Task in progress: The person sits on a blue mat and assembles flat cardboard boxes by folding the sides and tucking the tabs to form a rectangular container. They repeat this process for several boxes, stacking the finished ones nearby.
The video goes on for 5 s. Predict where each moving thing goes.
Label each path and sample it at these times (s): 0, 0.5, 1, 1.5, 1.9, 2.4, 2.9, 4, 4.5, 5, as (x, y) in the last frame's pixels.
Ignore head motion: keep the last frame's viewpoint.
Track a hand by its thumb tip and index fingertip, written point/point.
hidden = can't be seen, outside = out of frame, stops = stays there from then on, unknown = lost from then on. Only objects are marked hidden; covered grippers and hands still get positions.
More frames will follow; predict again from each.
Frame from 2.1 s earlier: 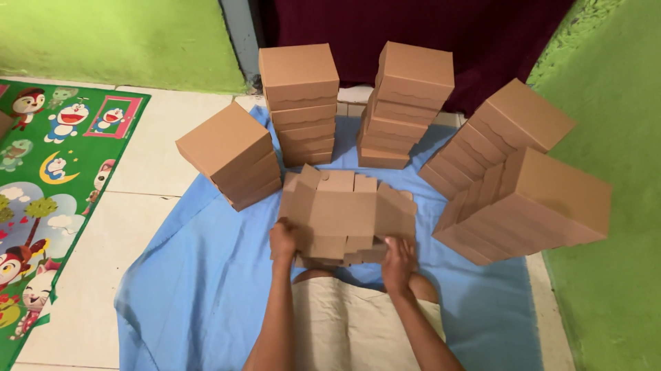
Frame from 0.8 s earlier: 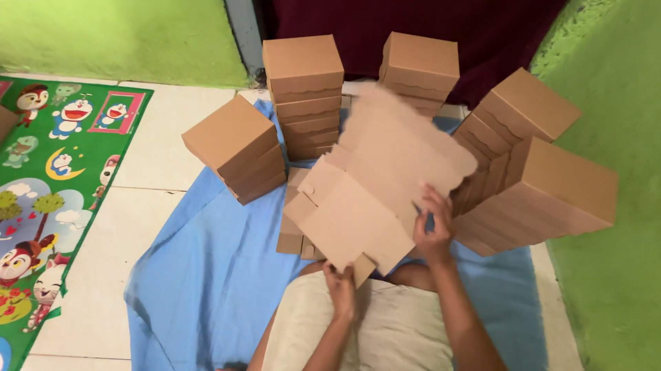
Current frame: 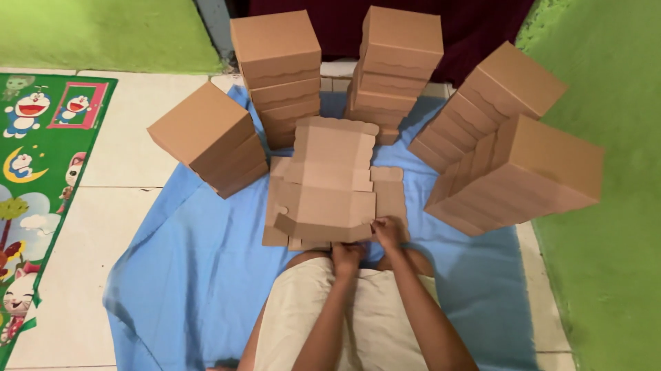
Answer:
left hand: (360, 244)/(359, 242) (358, 240)/(347, 233) (355, 230)/(346, 226) (359, 231)/(354, 227) (364, 231)/(355, 224) (363, 230)/(355, 225) (361, 231)/(356, 226) (357, 233)/(353, 227) (354, 225)/(353, 224) (357, 223)/(353, 224)
right hand: (371, 222)/(371, 221) (373, 225)/(374, 226) (368, 230)/(369, 226) (364, 230)/(364, 229) (364, 230)/(364, 228) (362, 231)/(362, 230) stops

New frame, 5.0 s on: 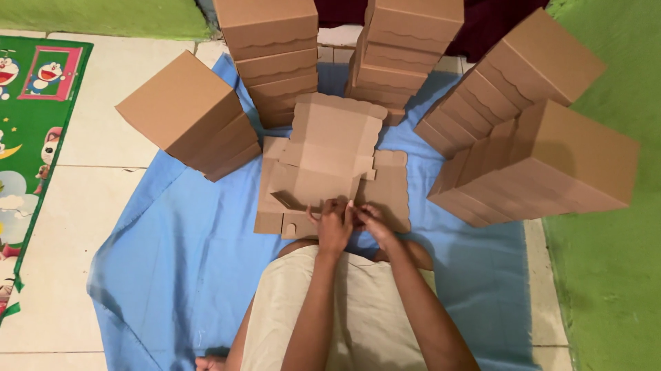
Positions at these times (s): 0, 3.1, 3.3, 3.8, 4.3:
brown cardboard box blank with scalloped lid: (328, 165) (339, 162) (338, 164) (340, 163) (349, 165)
left hand: (353, 204)/(349, 204) (322, 208)/(304, 204) (321, 209)/(301, 206) (303, 207)/(304, 204) (320, 209)/(324, 206)
right hand: (354, 210)/(357, 206) outside outside (338, 234)/(332, 226) (334, 212)/(346, 198)

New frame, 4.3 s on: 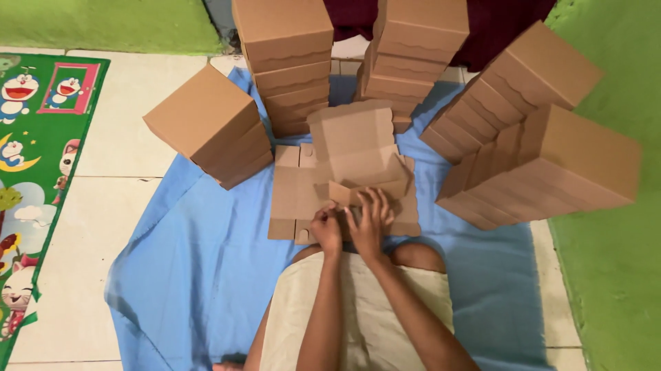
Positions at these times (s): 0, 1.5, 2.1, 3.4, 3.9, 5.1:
brown cardboard box blank with scalloped lid: (358, 165) (368, 163) (367, 159) (367, 155) (366, 156) (370, 175)
left hand: (330, 207)/(333, 205) (348, 209)/(348, 213) (344, 206)/(344, 210) (361, 199)/(342, 198) (357, 201)/(346, 200) (356, 207)/(333, 181)
right hand: (345, 208)/(356, 195) (363, 208)/(365, 213) (357, 208)/(358, 205) (367, 201)/(362, 203) (364, 201)/(362, 206) (374, 210)/(394, 182)

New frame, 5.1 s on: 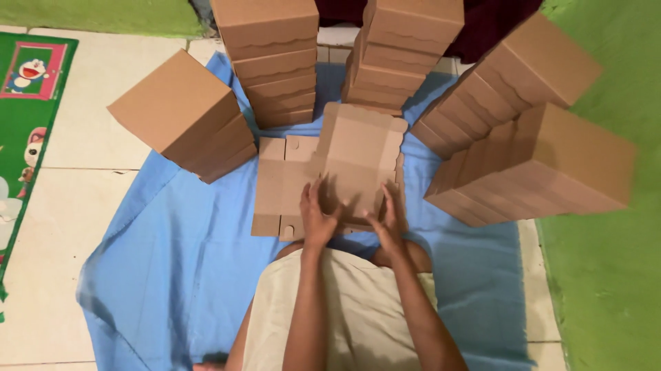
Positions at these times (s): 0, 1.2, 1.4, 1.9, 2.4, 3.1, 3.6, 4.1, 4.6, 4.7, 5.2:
brown cardboard box blank with scalloped lid: (359, 172) (355, 171) (354, 170) (350, 170) (344, 175) (343, 173) (353, 175) (351, 173) (354, 169) (354, 168) (348, 182)
left hand: (344, 206)/(320, 178) (334, 215)/(342, 214) (351, 219)/(342, 203) (317, 210)/(323, 190) (342, 191)/(345, 178) (369, 175)/(367, 169) (377, 204)/(374, 202) (371, 189)/(367, 182) (385, 162)/(377, 163) (377, 166)/(373, 167) (370, 197)/(368, 197)
right hand: (363, 209)/(384, 180) (353, 212)/(374, 181) (349, 216)/(373, 182) (374, 200)/(381, 193) (372, 216)/(380, 181) (373, 193)/(383, 189) (382, 192)/(385, 193) (380, 196)/(382, 197) (382, 198)/(384, 198) (383, 199)/(383, 198) (376, 203)/(380, 200)

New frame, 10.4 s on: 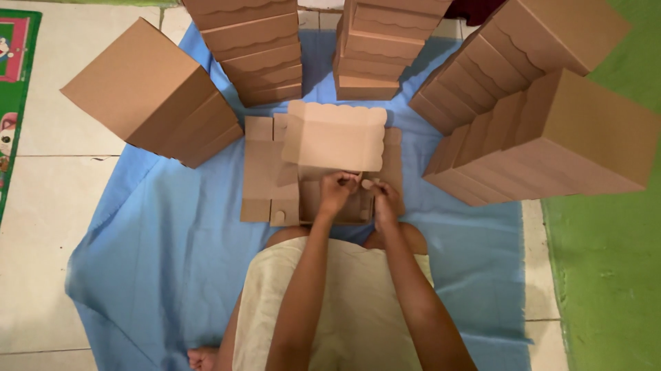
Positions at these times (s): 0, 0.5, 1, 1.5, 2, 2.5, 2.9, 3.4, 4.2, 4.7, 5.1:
brown cardboard box blank with scalloped lid: (335, 167) (336, 166) (339, 165) (339, 165) (341, 166) (356, 155) (351, 155) (355, 153) (362, 159) stops
left hand: (355, 180)/(355, 179) (358, 184)/(358, 178) (364, 186)/(361, 177) (365, 187)/(364, 178) (354, 189)/(365, 182) (319, 174)/(289, 173) (313, 173)/(300, 166) (312, 175)/(305, 160) (321, 172)/(312, 168) (315, 168)/(316, 168) (313, 171)/(315, 173)
right hand: (370, 185)/(372, 183) (369, 184)/(369, 184) (367, 184)/(367, 182) (368, 181)/(373, 182) (358, 180)/(370, 178) (375, 180)/(381, 176) (339, 174)/(342, 157) (305, 144)/(324, 141) (351, 140)/(358, 131) (330, 170)/(331, 166) (334, 174)/(335, 169)

